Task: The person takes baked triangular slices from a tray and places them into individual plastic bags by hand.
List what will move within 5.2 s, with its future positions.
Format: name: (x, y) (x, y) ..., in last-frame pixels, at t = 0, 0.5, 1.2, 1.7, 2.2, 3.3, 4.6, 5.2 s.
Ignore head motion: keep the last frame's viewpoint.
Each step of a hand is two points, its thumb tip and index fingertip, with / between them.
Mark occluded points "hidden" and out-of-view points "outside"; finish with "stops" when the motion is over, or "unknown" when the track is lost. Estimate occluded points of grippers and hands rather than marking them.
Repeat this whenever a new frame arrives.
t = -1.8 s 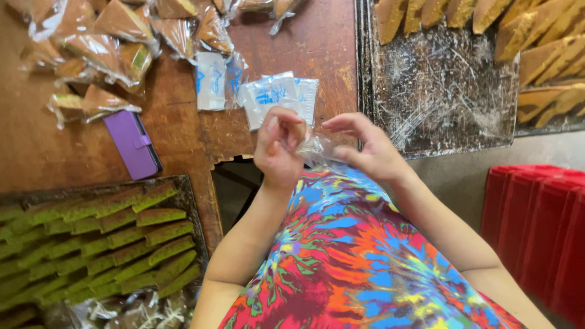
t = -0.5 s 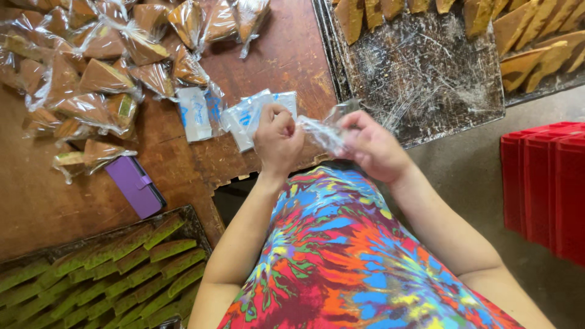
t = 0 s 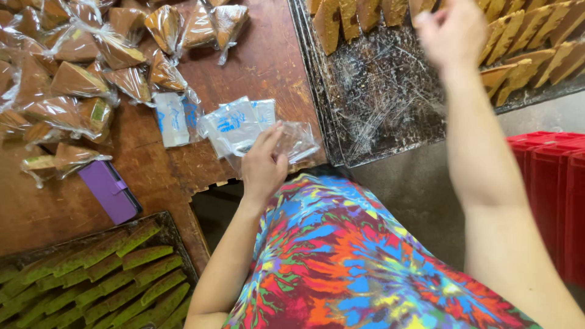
triangular cake slice: (422, 11) (348, 116) (336, 181) (331, 187) (320, 175) (313, 195) hidden hidden
clear plastic bag: (294, 143) (328, 138) (331, 169) (330, 180) (321, 173) (314, 188) hidden hidden
clear plastic bag: hidden hidden hidden hidden hidden (252, 164) (325, 160) (293, 158)
left hand: (280, 155)/(283, 129) (317, 138)/(322, 114) (314, 174)/(311, 153) (317, 164)/(322, 166) (309, 163)/(310, 162) (305, 177)/(297, 179) (323, 153)/(316, 155) (277, 170)/(284, 156)
right hand: (411, 35)/(425, 32) (358, 129)/(369, 117) (336, 155)/(355, 154) (339, 155)/(334, 156) (331, 176)/(328, 173) (302, 160)/(300, 165) (336, 154)/(333, 145) (309, 147)/(296, 122)

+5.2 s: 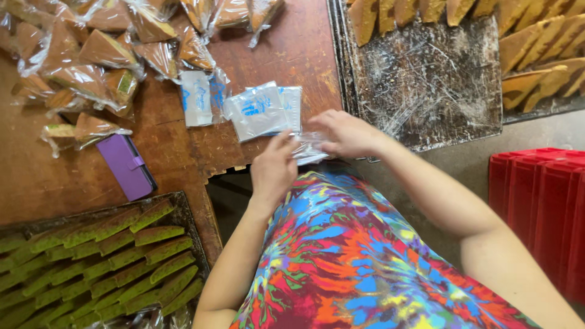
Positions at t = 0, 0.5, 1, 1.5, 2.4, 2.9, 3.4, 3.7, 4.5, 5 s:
triangular cake slice: (363, 20) (380, 34) (379, 118) (362, 145) (378, 170) (365, 158) (342, 156) (328, 135) (277, 62) hidden
triangular cake slice: (386, 16) (403, 16) (409, 88) stops
clear plastic bag: (309, 148) (312, 158) (352, 143) (352, 149) (368, 164) (353, 158) (335, 156) (327, 157) (297, 62) hidden
blue-printed packet of plastic bags: (203, 97) (203, 97) (203, 97) (203, 97) (203, 97) (203, 97) (203, 97) (203, 97) (203, 97) (185, 97)
left hand: (293, 158)/(302, 145) (296, 161)/(305, 137) (342, 130)/(354, 110) (344, 150)/(360, 117) (343, 149)/(347, 152) (341, 147)/(336, 157) (331, 149)/(336, 135) (329, 160)/(324, 151) (264, 144)/(255, 137) (223, 103)/(207, 81)
right hand: (326, 138)/(315, 112) (389, 39)/(401, 32) (377, 134)/(386, 132) (350, 151)/(358, 133) (371, 147)/(361, 143) (370, 160)/(365, 159) (332, 137)/(332, 140) (328, 144)/(331, 142) (313, 61)/(315, 72) (294, 158)/(291, 146)

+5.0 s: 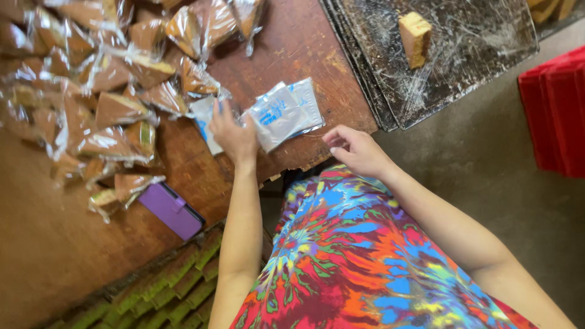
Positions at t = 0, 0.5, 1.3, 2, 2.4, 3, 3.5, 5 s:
clear plastic bag: hidden hidden hidden hidden (412, 129) (395, 122) (409, 143) (451, 142)
blue-printed packet of plastic bags: (212, 121) (369, 134) (436, 103) (439, 93) (357, 100) (418, 85) stops
left hand: (249, 116)/(231, 99) (379, 160)/(395, 153) (447, 123)/(434, 120) (438, 116)/(433, 112) (411, 151)/(407, 154) (386, 118)/(377, 99) (403, 121)/(393, 138) (426, 146)/(421, 147)
right hand: (335, 149)/(328, 139) (378, 127)/(372, 114) (438, 115)/(431, 113) (430, 117)/(422, 99) (371, 113)/(361, 91) (397, 117)/(404, 116) (403, 116)/(402, 124) (439, 111)/(436, 103)

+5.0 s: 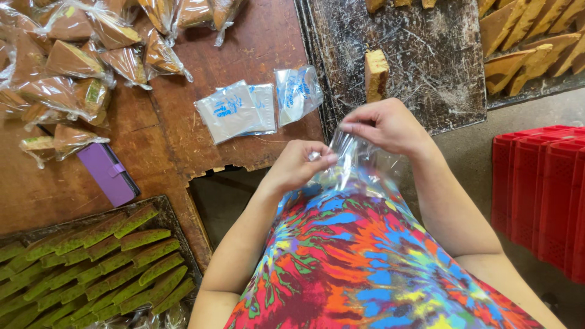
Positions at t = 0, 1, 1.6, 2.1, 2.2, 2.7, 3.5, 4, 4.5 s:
triangular cake slice: (376, 75) (378, 67) (365, 116) (370, 114) (365, 116) (351, 139) (394, 124) (345, 146) hidden
clear plastic bag: (355, 160) (310, 136) (329, 129) (350, 105) (353, 105) (349, 131) (392, 122) (345, 145) (327, 137)
clear plastic bag: hidden hidden hidden hidden hidden hidden (357, 183) (342, 179) hidden
left hand: (333, 160)/(332, 160) (298, 150)/(301, 123) (340, 117)/(347, 91) (342, 124)/(348, 85) (344, 128)/(353, 90) (342, 134)/(353, 99) (347, 137)/(348, 139) (334, 136)/(335, 145) (331, 145)/(335, 106)
right hand: (347, 129)/(347, 120) (363, 93)/(384, 71) (368, 131)/(384, 109) (365, 129)/(379, 108) (361, 132)/(373, 110) (350, 150)/(357, 140) (373, 136)/(365, 138) (369, 143)/(363, 143) (331, 132)/(333, 134)

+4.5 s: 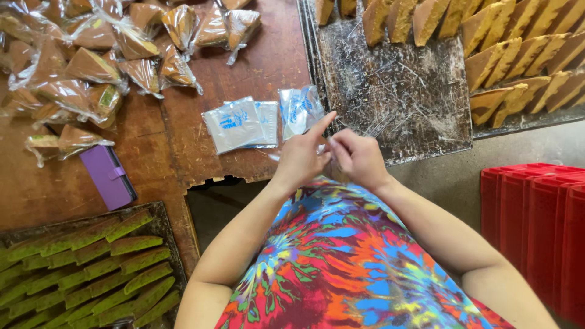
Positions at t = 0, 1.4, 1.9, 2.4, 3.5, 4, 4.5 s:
triangular cake slice: (376, 22) (376, 22) (376, 22) (376, 22) (383, 42) (376, 135) (353, 136)
clear plastic bag: hidden (306, 167) (343, 160) (345, 124) (331, 161) (362, 125) (351, 136)
left hand: (330, 157)/(336, 120) (301, 149)/(284, 145) (321, 155)/(318, 147) (336, 148)/(323, 153) (319, 166)/(328, 142) (354, 139)/(368, 112) (339, 147)/(344, 127)
right hand: (331, 144)/(333, 146) (305, 152)/(306, 151) (358, 141)/(352, 140) (347, 140)/(344, 137) (388, 51)/(402, 42) (370, 151)/(382, 141) (355, 163)/(368, 159)

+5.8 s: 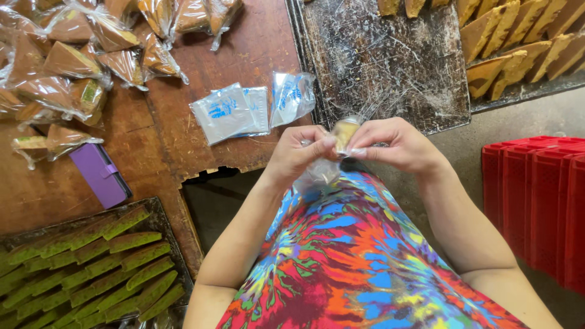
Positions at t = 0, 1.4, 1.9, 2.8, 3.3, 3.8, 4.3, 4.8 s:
triangular cake slice: (345, 137) (280, 115) hidden hidden hidden hidden hidden hidden
triangular cake slice: (388, 7) (388, 7) (388, 7) (388, 7) (388, 7) outside (349, 53) (362, 119)
clear plastic bag: (346, 135) (285, 110) hidden hidden hidden hidden hidden hidden
clear plastic bag: (315, 176) (270, 181) (312, 149) (351, 144) (318, 135) (293, 146) (322, 124) (355, 126)
left hand: (334, 146)/(334, 153) (282, 153)/(280, 148) (307, 123)/(291, 102) (336, 136)/(331, 143) (305, 144)/(306, 143) (278, 159)/(280, 133) (311, 137)/(316, 111) (348, 139)/(361, 99)
right hand: (361, 157)/(354, 156) (295, 92)/(294, 99) (313, 128)/(315, 130) (354, 125)/(358, 113) (326, 131)/(323, 116) outside (362, 78)/(375, 61) (357, 136)/(362, 110)

